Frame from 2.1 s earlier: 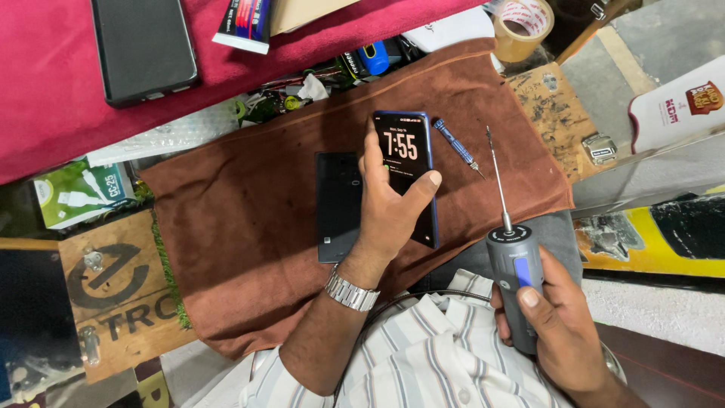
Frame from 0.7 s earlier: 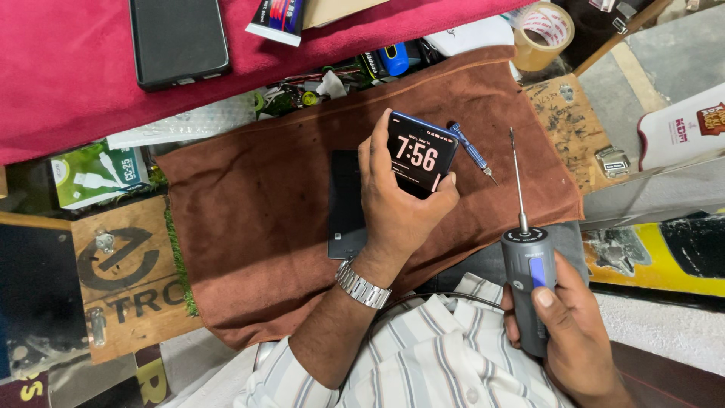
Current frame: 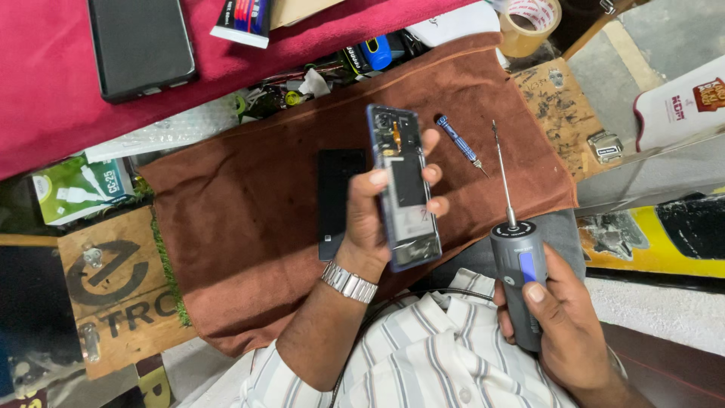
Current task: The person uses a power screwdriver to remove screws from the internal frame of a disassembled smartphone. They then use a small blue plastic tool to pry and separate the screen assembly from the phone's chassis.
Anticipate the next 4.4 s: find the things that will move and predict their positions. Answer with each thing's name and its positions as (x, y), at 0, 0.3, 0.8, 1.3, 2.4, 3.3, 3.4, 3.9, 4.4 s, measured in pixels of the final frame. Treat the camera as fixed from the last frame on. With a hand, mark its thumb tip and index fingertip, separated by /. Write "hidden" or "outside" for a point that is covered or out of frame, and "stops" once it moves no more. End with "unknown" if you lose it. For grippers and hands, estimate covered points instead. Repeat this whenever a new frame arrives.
blue smartphone with open back: (404, 187) (414, 208) (432, 217) (416, 180) (392, 149) stops
gray corded power screwdriver: (521, 278) (553, 259) (550, 178) (497, 227) (499, 308) (511, 294) (512, 296) (678, 208) (410, 133)
left hand: (382, 172)/(416, 133) (366, 185)/(463, 159) (394, 196)/(469, 166) (415, 167)/(412, 136) (377, 168)/(395, 155) (439, 166)/(459, 170) (427, 161)/(446, 170) (398, 175)/(365, 97) (360, 187)/(377, 111)
right hand: (533, 282)/(505, 254) (542, 274)/(538, 237) (496, 210)/(531, 159) (473, 260)/(484, 202) (517, 355)/(468, 287) (519, 346)/(477, 280) (520, 349)/(478, 275) (711, 182)/(667, 149) (445, 194)/(440, 149)

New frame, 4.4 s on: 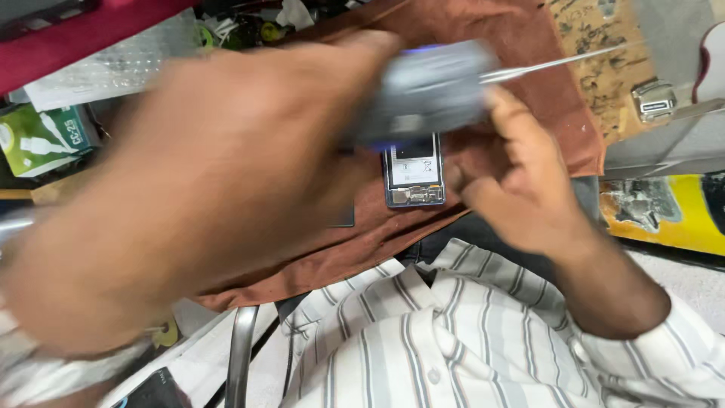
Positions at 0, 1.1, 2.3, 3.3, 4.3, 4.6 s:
blue smartphone with open back: (413, 159) (413, 159) (430, 120) (461, 169) (476, 130) (470, 136)
gray corded power screwdriver: (425, 93) (218, 149) (196, 148) stops
small blue screwdriver: hidden (553, 127) (577, 125) (671, 200) (554, 228) (531, 240)
left hand: (350, 156)/(383, 52) (282, 175)/(206, 136) (380, 139)/(450, 86) (414, 166)/(497, 132) (435, 167)/(493, 134) (451, 195)/(494, 145)
right hand: (457, 173)/(459, 114) (553, 121)/(536, 115) (617, 115)/(551, 125) (630, 167)/(624, 156) (495, 169)/(504, 155) (505, 181)/(503, 165)

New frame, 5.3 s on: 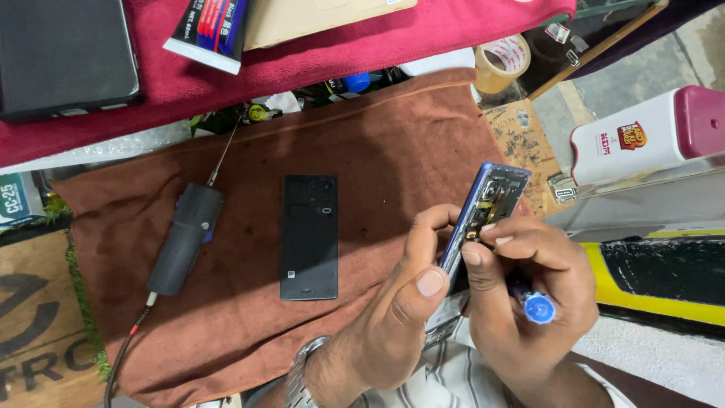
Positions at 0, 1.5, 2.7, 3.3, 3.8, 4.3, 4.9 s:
blue smartphone with open back: (476, 232) (487, 220) (478, 227) (485, 213) (487, 235) (484, 242) (484, 235)
small blue screwdriver: (534, 303) (538, 293) (547, 292) (524, 289) (522, 303) (524, 317) (529, 301)
left hand: (436, 271)/(467, 218) (486, 344)/(462, 198) (443, 306)/(472, 205) (477, 345)/(454, 204) (467, 334)/(477, 214) (426, 302)/(470, 217) (445, 311)/(468, 208)
right hand: (475, 245)/(507, 246) (481, 243)/(504, 242) (474, 235)/(491, 218) (461, 244)/(491, 239) (487, 254)/(506, 248) (486, 259)/(502, 258) (468, 243)/(490, 233)

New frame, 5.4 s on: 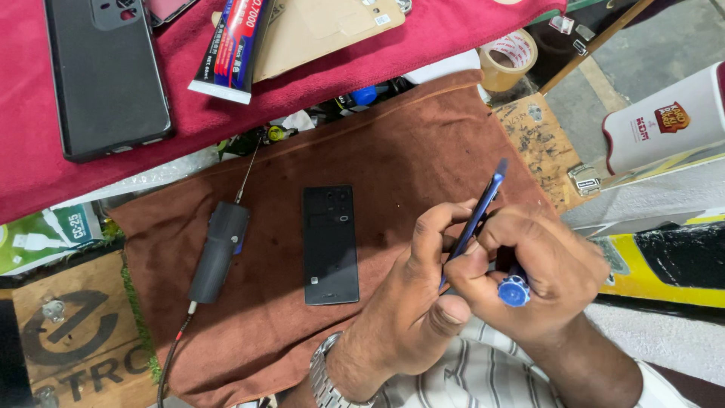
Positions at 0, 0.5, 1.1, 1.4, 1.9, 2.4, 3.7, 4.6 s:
blue smartphone with open back: (476, 224) (470, 220) (468, 217) (471, 217) (461, 223) (450, 228) (465, 217) (451, 234)
small blue screwdriver: (514, 287) (530, 289) (522, 277) (484, 265) (485, 275) (503, 288) (502, 274) (546, 322)
left hand: (459, 313)/(467, 197) (437, 293)/(463, 199) (461, 314)/(447, 196) (468, 305)/(456, 196) (459, 287)/(456, 202) (375, 240)/(440, 193) (471, 334)/(444, 199) (356, 244)/(440, 190)
right hand: (468, 242)/(490, 237) (471, 236)/(491, 221) (469, 242)/(481, 231) (453, 240)/(480, 222) (453, 251)/(477, 233) (478, 254)/(489, 253) (460, 235)/(477, 226) (517, 283)/(520, 270)

